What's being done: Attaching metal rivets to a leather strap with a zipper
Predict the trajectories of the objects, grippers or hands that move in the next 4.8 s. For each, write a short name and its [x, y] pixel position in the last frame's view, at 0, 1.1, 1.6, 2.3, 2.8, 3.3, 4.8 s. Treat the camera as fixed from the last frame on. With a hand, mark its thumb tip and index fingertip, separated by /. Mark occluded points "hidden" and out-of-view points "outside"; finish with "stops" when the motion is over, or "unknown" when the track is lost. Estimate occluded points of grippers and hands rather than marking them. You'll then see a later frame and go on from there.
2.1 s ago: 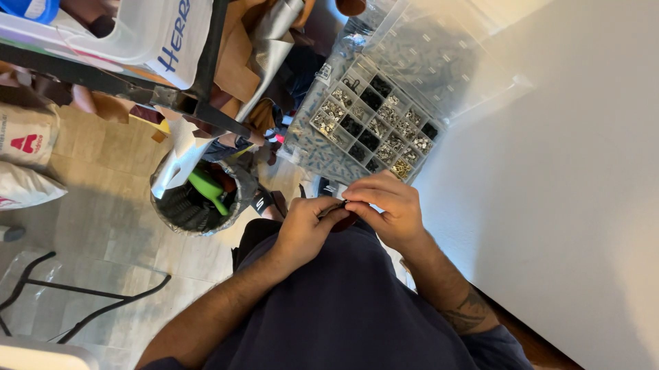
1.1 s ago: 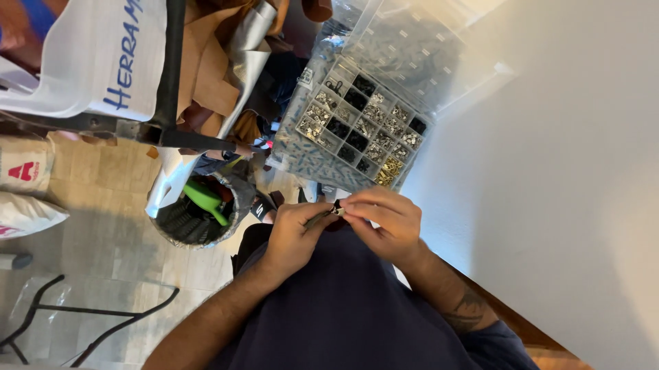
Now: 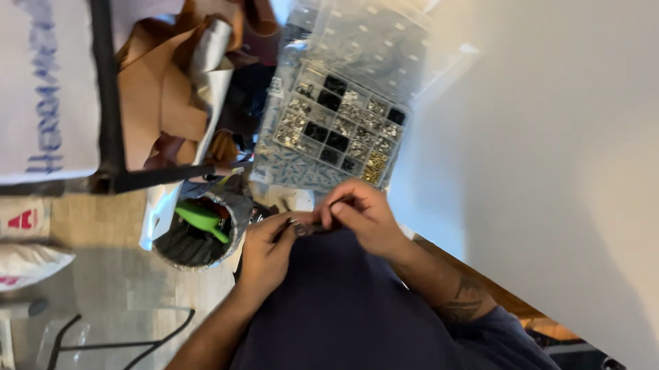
right hand: [329, 204]/[323, 206] [308, 229]/[304, 219] [305, 235]/[303, 225] [305, 244]/[312, 233] [332, 227]/[320, 222] [316, 230]/[314, 225] [310, 225]/[305, 218]

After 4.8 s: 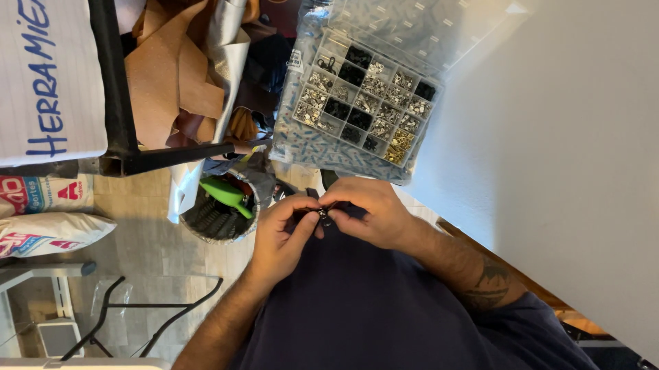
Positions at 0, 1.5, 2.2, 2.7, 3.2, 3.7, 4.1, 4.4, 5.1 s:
brown leather strap with black zipper: [327, 212] [317, 215] [321, 202] [333, 195] [328, 183] [325, 186] [299, 186] [294, 186] [257, 157]
metal zipper slider: [323, 216] [325, 217] [325, 206] [324, 204] [324, 202] [319, 209] [310, 206] [312, 203] [320, 190]
left hand: [315, 211]/[320, 209] [319, 206]/[320, 208] [319, 201]/[324, 197] [330, 195]/[331, 195] [322, 182]/[324, 187] [315, 187]/[316, 191] [275, 168]/[284, 176] [275, 164]/[283, 161] [245, 146]/[205, 129]
right hand: [326, 209]/[320, 203] [324, 206]/[320, 211] [330, 199]/[324, 163] [324, 199]/[320, 172] [326, 208]/[321, 208] [317, 210]/[319, 223] [314, 208]/[316, 224] [312, 206]/[307, 219] [324, 194]/[317, 206]

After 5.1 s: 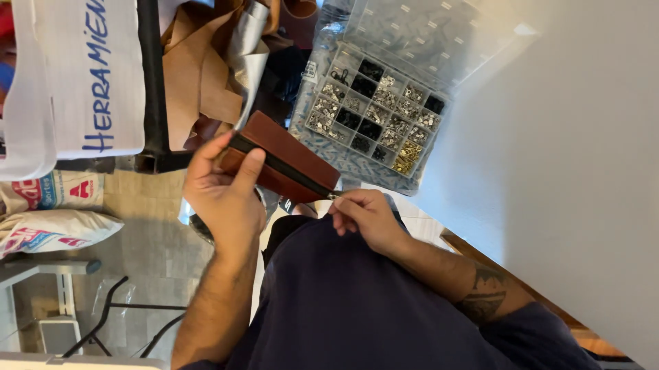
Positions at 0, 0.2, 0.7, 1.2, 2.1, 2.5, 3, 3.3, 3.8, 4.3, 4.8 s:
brown leather strap with black zipper: [276, 162] [279, 161] [235, 84] [287, 82] [305, 175] [361, 253] [344, 255] [374, 254] [390, 316] [390, 332] [388, 312]
metal zipper slider: [333, 196] [337, 201] [348, 190] [370, 195] hidden hidden hidden hidden hidden hidden hidden
left hand: [265, 151]/[229, 134] [276, 152]/[229, 126] [276, 130]/[271, 135] [341, 138]/[318, 124] [330, 200]/[313, 168] [346, 235]/[343, 213] [291, 199]/[285, 187] [390, 262]/[385, 241] [391, 308]/[387, 298] [396, 322]/[406, 318] [392, 306]/[393, 302]
right hand: [336, 200]/[329, 212] [340, 205]/[332, 217] [351, 194]/[343, 203] [373, 200]/[365, 209] [396, 288]/[405, 297] [396, 313]/[394, 297] [390, 297]/[392, 297] [396, 269]/[394, 264] [403, 312]/[408, 316] [397, 312]/[393, 317] [398, 291]/[391, 291]

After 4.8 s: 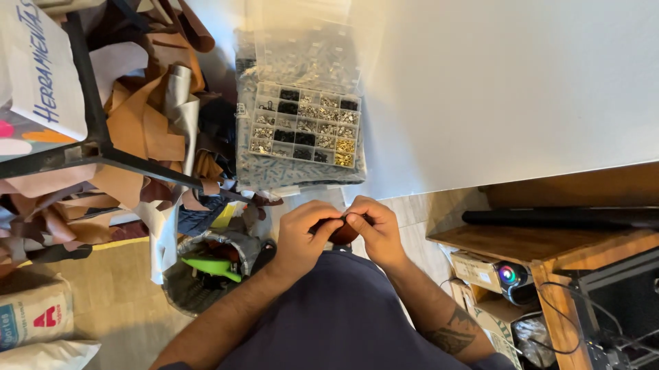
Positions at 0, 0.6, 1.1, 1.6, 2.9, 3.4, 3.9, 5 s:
metal zipper slider: hidden hidden [386, 223] [367, 226] [353, 222] [352, 229] [347, 230] [342, 228]
left hand: [341, 215]/[341, 213] [343, 217]/[342, 210] [355, 228]/[353, 221] [350, 224]/[352, 223] [346, 221]/[345, 216] [349, 221]/[347, 217] [346, 222]/[341, 215] [336, 225]/[331, 217]
right hand: [348, 214]/[344, 218] [372, 252]/[366, 243] [385, 227]/[382, 210] [367, 228]/[369, 219] [348, 238]/[346, 238] [356, 231]/[359, 226] [351, 229]/[355, 219] [349, 225]/[353, 212]

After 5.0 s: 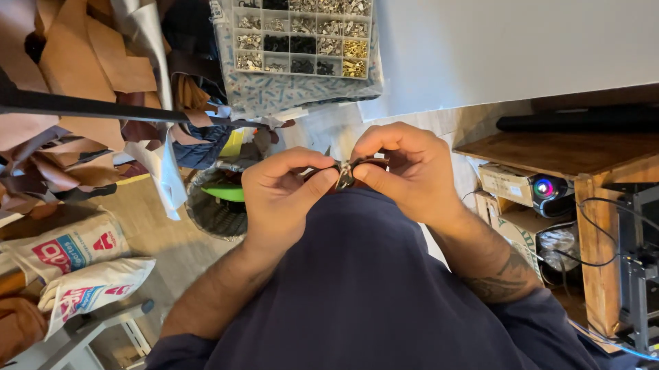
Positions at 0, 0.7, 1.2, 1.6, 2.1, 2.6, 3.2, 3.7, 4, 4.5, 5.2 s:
brown leather strap with black zipper: [355, 169] [354, 172] [351, 188] [348, 202] [346, 210] [348, 204] [370, 189] [397, 177] [388, 175] [376, 177] [360, 192]
metal zipper slider: [345, 174] [345, 174] [351, 182] [352, 193] [349, 202] [350, 194] [358, 178] [377, 183] [367, 184] [357, 190] [356, 199]
left hand: [336, 170]/[330, 160] [339, 169]/[340, 162] [342, 179]/[333, 165] [346, 189]/[337, 179] [342, 194]/[338, 185] [343, 188]/[337, 182] [348, 171]/[348, 168] [372, 180]/[371, 178] [362, 169]/[370, 167] [352, 172]/[364, 173] [349, 189]/[346, 176]
right hand: [353, 170]/[359, 151] [346, 170]/[348, 160] [350, 177]/[357, 172] [348, 184]/[356, 182] [349, 190]/[351, 189] [356, 181]/[350, 178] [381, 182]/[392, 182] [382, 185]/[396, 169] [373, 180]/[386, 161] [367, 182]/[374, 163] [358, 195]/[354, 191]

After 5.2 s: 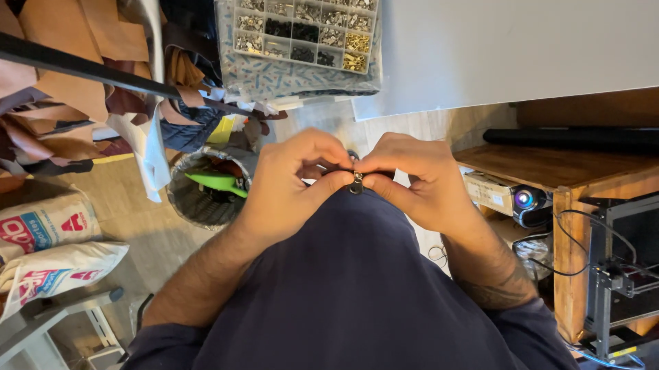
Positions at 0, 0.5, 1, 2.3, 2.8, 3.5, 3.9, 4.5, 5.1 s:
brown leather strap with black zipper: [360, 175] [346, 181] [337, 180] [350, 171] [347, 169] [342, 166] [343, 165] [355, 157] [345, 128]
metal zipper slider: [356, 182] [347, 192] [340, 192] [335, 180] [331, 182] [327, 178] [331, 177] [340, 162] [339, 131]
left hand: [349, 172]/[347, 158] [340, 184]/[336, 163] [334, 182]/[331, 168] [331, 164]/[339, 171] [328, 166]/[336, 175] [325, 163]/[324, 163] [325, 168]/[338, 165] [333, 153]/[354, 151] [340, 139]/[318, 88]
right hand: [359, 177]/[355, 172] [347, 184]/[340, 184] [342, 183]/[337, 189] [345, 178]/[349, 167] [339, 174]/[349, 162] [339, 171]/[332, 160] [337, 175]/[342, 150] [351, 165]/[373, 140] [352, 137]/[397, 132]

